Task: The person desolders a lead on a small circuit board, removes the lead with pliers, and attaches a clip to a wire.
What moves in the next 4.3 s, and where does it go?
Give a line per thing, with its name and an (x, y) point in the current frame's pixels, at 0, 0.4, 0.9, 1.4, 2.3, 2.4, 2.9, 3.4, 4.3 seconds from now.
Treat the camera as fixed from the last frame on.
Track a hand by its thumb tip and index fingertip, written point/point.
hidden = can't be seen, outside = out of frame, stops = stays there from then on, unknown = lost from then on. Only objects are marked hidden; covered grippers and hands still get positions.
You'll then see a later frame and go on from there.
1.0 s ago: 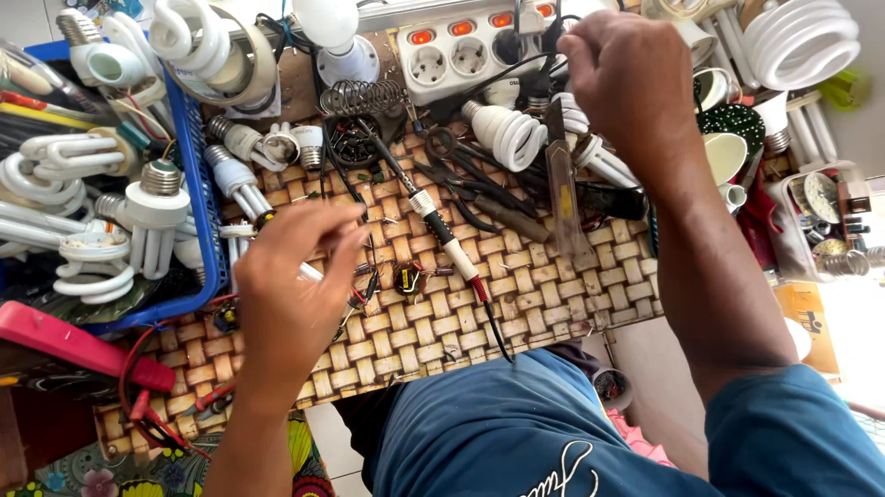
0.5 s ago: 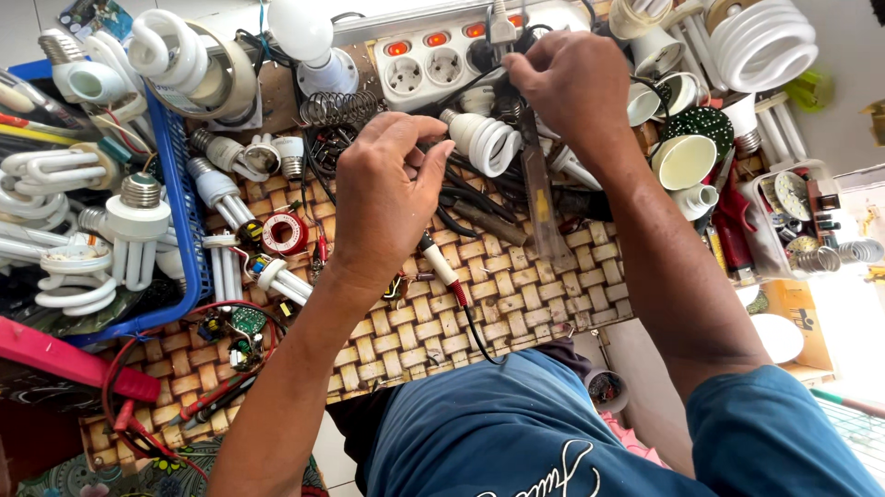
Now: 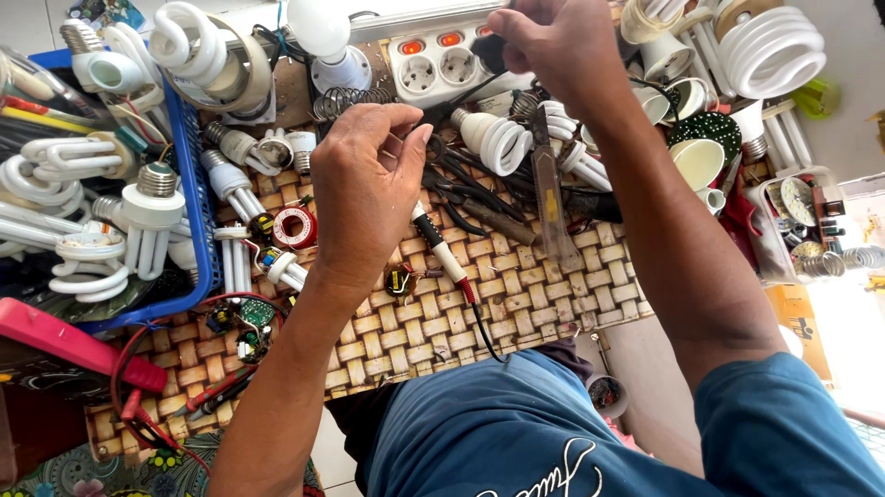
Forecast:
small circuit board with red wires: hidden hidden hidden (283, 280) (283, 280) (283, 280) (265, 274) (235, 259) (220, 241)
black alligator clip: (363, 285) (363, 285) (363, 285) (363, 285) (318, 284) (313, 283) (299, 281) (248, 237) (248, 237)
left hand: (424, 127)/(422, 120) (408, 135)/(407, 130) (383, 151)/(376, 151) (282, 262)/(282, 254) (288, 310)/(285, 298) (303, 310)/(290, 296) (277, 285)/(280, 281) (244, 266)/(238, 261) (217, 227)/(205, 227)
right hand: (493, 16)/(495, 17) (453, 40)/(477, 46) unknown

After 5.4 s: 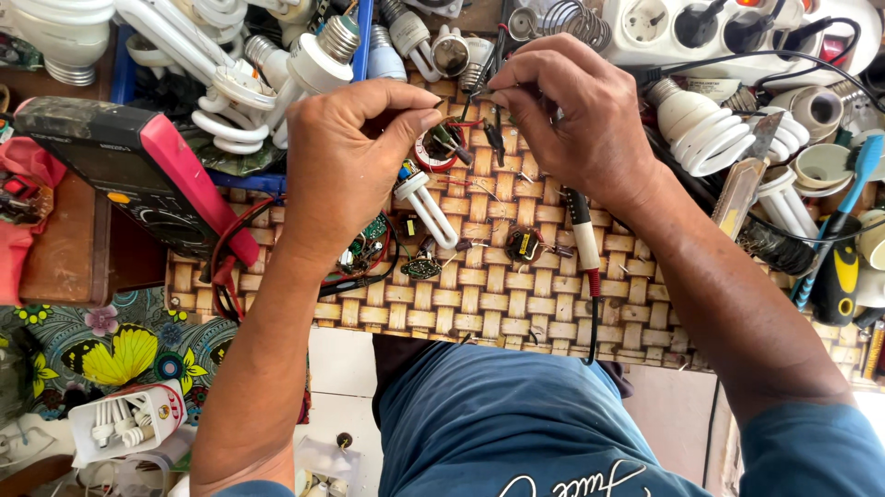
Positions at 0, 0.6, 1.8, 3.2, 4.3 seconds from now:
left hand: (435, 110)/(435, 102) (446, 113)/(446, 105) (458, 120)/(462, 107) (447, 109)/(448, 104) (460, 123)/(463, 115)
right hand: (500, 81)/(500, 81) (497, 79)/(490, 83) (500, 81)/(488, 89) (520, 81)/(510, 91) (502, 87)/(492, 96)

